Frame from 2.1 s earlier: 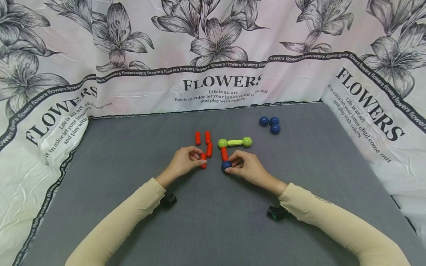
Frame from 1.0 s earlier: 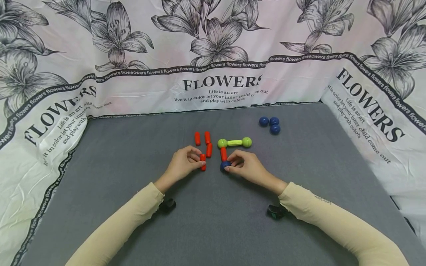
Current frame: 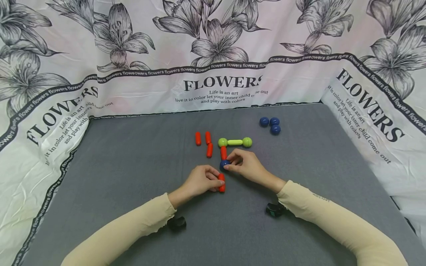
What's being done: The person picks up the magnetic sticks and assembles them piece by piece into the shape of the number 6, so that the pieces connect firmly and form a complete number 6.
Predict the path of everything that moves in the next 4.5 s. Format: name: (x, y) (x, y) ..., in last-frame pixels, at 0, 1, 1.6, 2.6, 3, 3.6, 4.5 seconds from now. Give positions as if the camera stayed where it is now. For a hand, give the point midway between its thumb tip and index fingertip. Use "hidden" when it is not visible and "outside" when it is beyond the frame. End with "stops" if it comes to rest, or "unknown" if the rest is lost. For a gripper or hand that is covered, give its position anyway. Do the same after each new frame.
blue magnetic ball: (275, 129) (275, 129) (275, 129) (275, 129) (275, 130) (274, 129) (248, 138)
right hand: (229, 164) (229, 164) (229, 164) (281, 117) (279, 126) (279, 127) (252, 136)

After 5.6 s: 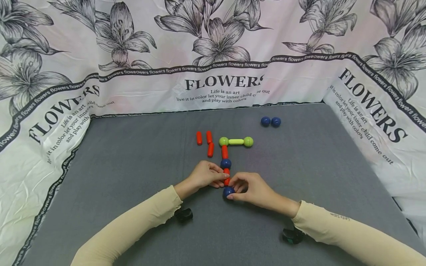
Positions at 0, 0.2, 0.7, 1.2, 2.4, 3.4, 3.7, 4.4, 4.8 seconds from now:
left hand: (230, 176) (231, 176) (230, 175) (230, 176) (228, 178) (230, 191) (230, 191) unknown
right hand: (231, 192) (232, 191) (232, 189) (232, 189) (234, 184) (228, 136) (226, 131) (216, 130) (213, 133)

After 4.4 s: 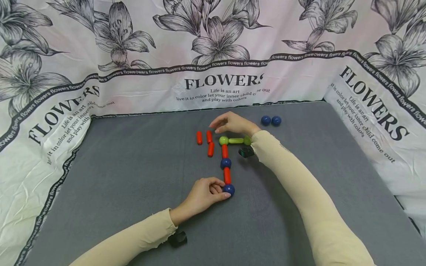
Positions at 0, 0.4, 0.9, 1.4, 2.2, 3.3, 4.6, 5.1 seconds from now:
red magnetic stick: (209, 136) (209, 136) (210, 136) (210, 136) (212, 132) (234, 150) (239, 163) (239, 163)
right hand: (216, 130) (213, 132) (213, 134) (216, 135) (218, 133) (239, 150) (244, 163) (244, 163)

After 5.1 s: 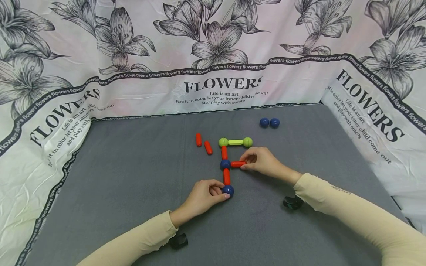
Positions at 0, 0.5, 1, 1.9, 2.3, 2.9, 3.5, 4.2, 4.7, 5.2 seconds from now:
red magnetic stick: (198, 140) (198, 140) (198, 140) (198, 140) (198, 140) (199, 139) (198, 139) (197, 140) (197, 134) (206, 133)
right hand: (243, 164) (243, 164) (243, 159) (209, 134) (201, 129) (200, 134) (201, 136) (203, 137) (204, 133) (214, 134)

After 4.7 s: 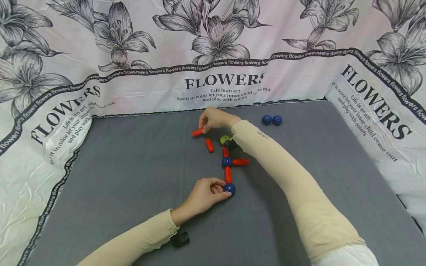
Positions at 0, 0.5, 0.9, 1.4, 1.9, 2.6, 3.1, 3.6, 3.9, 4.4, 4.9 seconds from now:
red magnetic stick: (198, 132) (207, 131) (226, 147) (245, 163) (246, 175) (244, 181) stops
left hand: (231, 190) (230, 188) (232, 188) (232, 187) (232, 186) (232, 184) (232, 184) (232, 184) (232, 183) (230, 167) (235, 158)
right hand: (205, 131) (215, 132) (233, 147) (251, 163) (252, 175) (250, 182) (250, 183) (250, 183) (250, 183) (253, 167) (268, 125)

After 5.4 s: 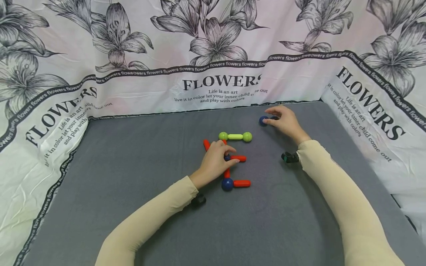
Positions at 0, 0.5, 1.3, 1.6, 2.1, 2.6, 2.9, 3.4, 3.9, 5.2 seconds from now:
blue magnetic ball: (264, 120) (264, 120) (265, 117) (261, 121) (255, 145) (252, 154) stops
left hand: (240, 157) (240, 158) (239, 158) (240, 158) (240, 158) (239, 158) (239, 158) (239, 157) (240, 158) (233, 179)
right hand: (267, 117) (267, 119) (267, 116) (264, 120) (258, 143) (255, 153) stops

